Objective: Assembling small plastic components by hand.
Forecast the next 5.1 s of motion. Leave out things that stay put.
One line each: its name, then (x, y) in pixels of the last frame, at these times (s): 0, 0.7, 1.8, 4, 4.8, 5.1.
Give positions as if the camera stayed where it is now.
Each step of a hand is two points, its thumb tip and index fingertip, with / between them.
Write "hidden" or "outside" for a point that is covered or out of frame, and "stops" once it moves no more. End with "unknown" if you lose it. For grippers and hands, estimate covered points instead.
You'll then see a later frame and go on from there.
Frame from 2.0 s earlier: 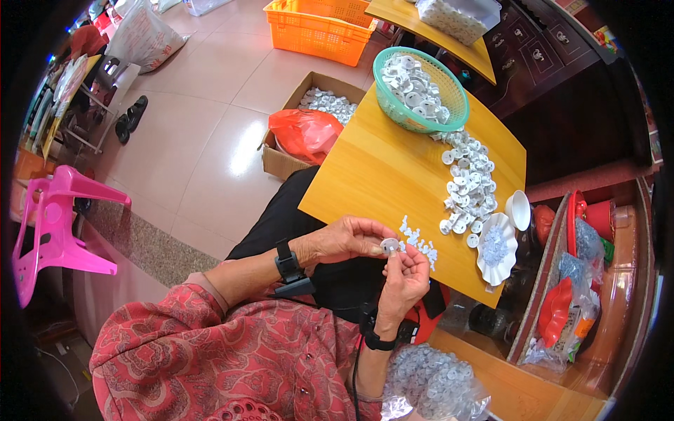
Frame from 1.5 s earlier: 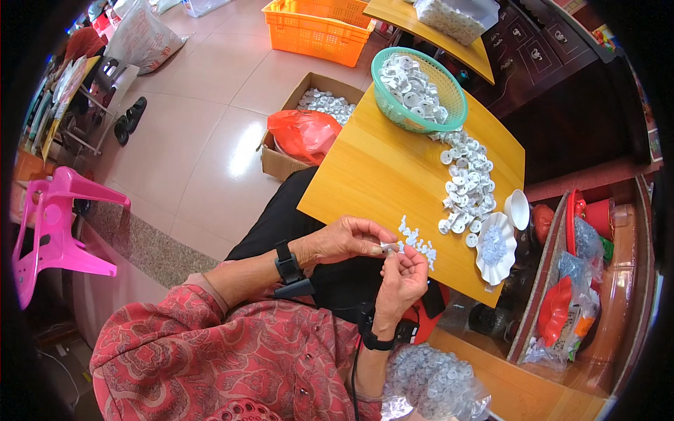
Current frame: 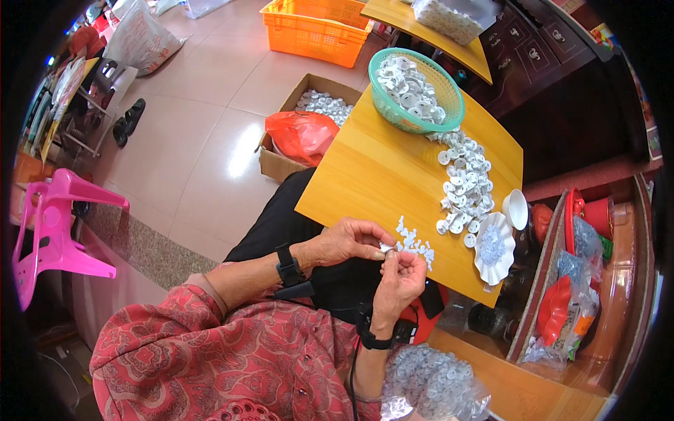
white round plastic disc: (442, 226) (442, 226) (442, 226) (423, 207) (375, 212) (376, 213)
left hand: (380, 254)/(392, 241) (379, 245)/(390, 237) (380, 229)/(391, 232) (425, 206)/(420, 203) (371, 203)/(373, 206) (370, 206)/(374, 208)
right hand: (393, 252)/(400, 255) (394, 250)/(401, 250) (396, 247)/(395, 248) (398, 261)/(401, 253) (377, 256)/(383, 245) (381, 251)/(385, 249)

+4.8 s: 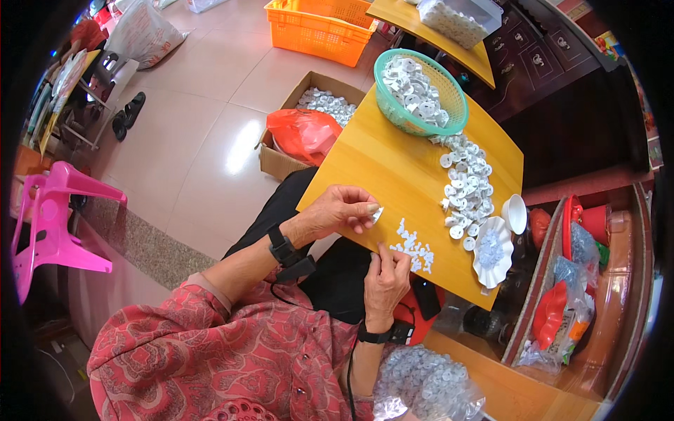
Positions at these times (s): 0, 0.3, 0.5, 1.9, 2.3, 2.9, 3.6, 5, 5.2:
white round plastic disc: (377, 214) (377, 215) (380, 224) (381, 249) (373, 252) (370, 245) (370, 246) hidden hidden
small white plastic pin: hidden hidden (392, 252) (393, 252) (384, 258) (377, 252) hidden hidden hidden
left hand: (373, 204)/(375, 208) (371, 207)/(376, 210) (373, 214)/(381, 216) (372, 236)/(387, 240) (369, 241)/(381, 245) (366, 234)/(377, 239) (367, 235)/(377, 241) (450, 230)/(454, 223) (456, 241)/(461, 237)
right hand: (376, 257)/(383, 247) (381, 253)/(386, 251) (393, 253)/(391, 254) (389, 260)/(398, 254) (380, 259)/(389, 253) (377, 257)/(387, 249) (378, 251)/(388, 248) (420, 263)/(420, 264) (421, 264)/(421, 265)

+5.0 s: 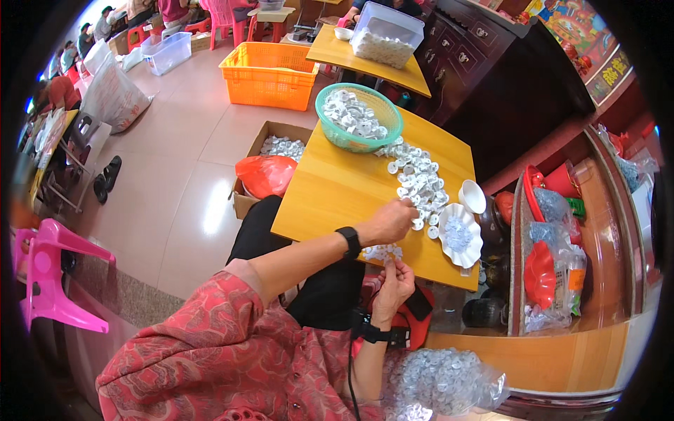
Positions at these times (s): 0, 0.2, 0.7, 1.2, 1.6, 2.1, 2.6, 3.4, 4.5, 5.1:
white round plastic disc: (417, 223) (414, 219) (406, 208) (340, 237) (334, 240) (334, 244) (334, 246) (342, 258) stops
small white plastic pin: hidden hidden hidden hidden hidden hidden (367, 255) (353, 261) hidden hidden
left hand: (412, 225)/(414, 218) (421, 234)/(425, 230) (400, 214)/(398, 204) (331, 228)/(343, 228) (323, 231)/(338, 234) (325, 236)/(338, 237) (324, 238)/(341, 234) (334, 253)/(347, 249) (341, 270)/(350, 261) (340, 267)/(348, 260)
right hand: (392, 260)/(393, 262) (393, 260)/(394, 262) (375, 264)/(378, 264) (388, 269)/(389, 263) (389, 268)/(392, 260) (363, 261)/(365, 249) (366, 256)/(368, 253) (355, 264)/(358, 262) (350, 269)/(356, 270) (349, 269)/(355, 271)

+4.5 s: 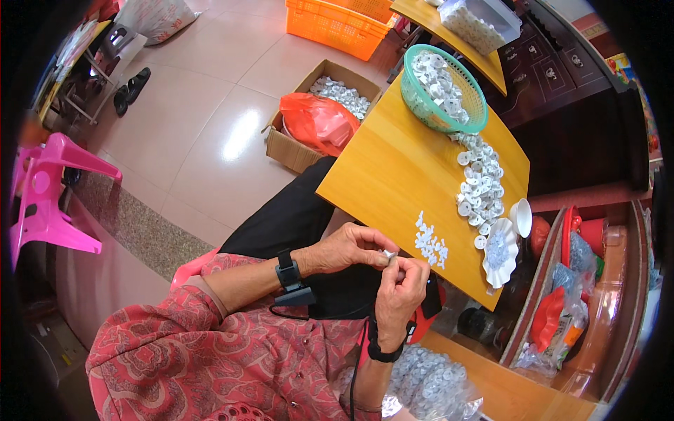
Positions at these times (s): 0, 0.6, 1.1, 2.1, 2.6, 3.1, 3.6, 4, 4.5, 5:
white round plastic disc: hidden hidden hidden hidden hidden hidden hidden hidden (439, 219) (405, 263)
left hand: (384, 259)/(396, 251) (384, 256)/(394, 250) (388, 241)/(398, 238) (411, 179)/(408, 179) (403, 225)/(404, 222) (466, 208)/(465, 202) (462, 209)/(461, 206) (459, 222)/(458, 219) (439, 225)/(442, 215) (401, 265)/(410, 252)
right hand: (393, 261)/(401, 264) (393, 261)/(399, 265) (412, 261)/(409, 266) (476, 300)/(470, 297) (462, 290)/(456, 291) (429, 272)/(429, 273) (435, 276)/(438, 275) (436, 278)/(445, 271) (424, 269)/(433, 264) (428, 266)/(432, 266)

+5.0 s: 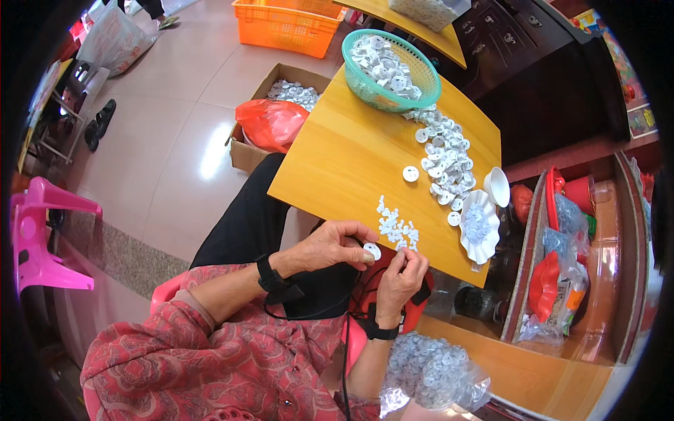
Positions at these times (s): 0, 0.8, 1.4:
small white plastic pin: hidden (407, 248) (388, 252)

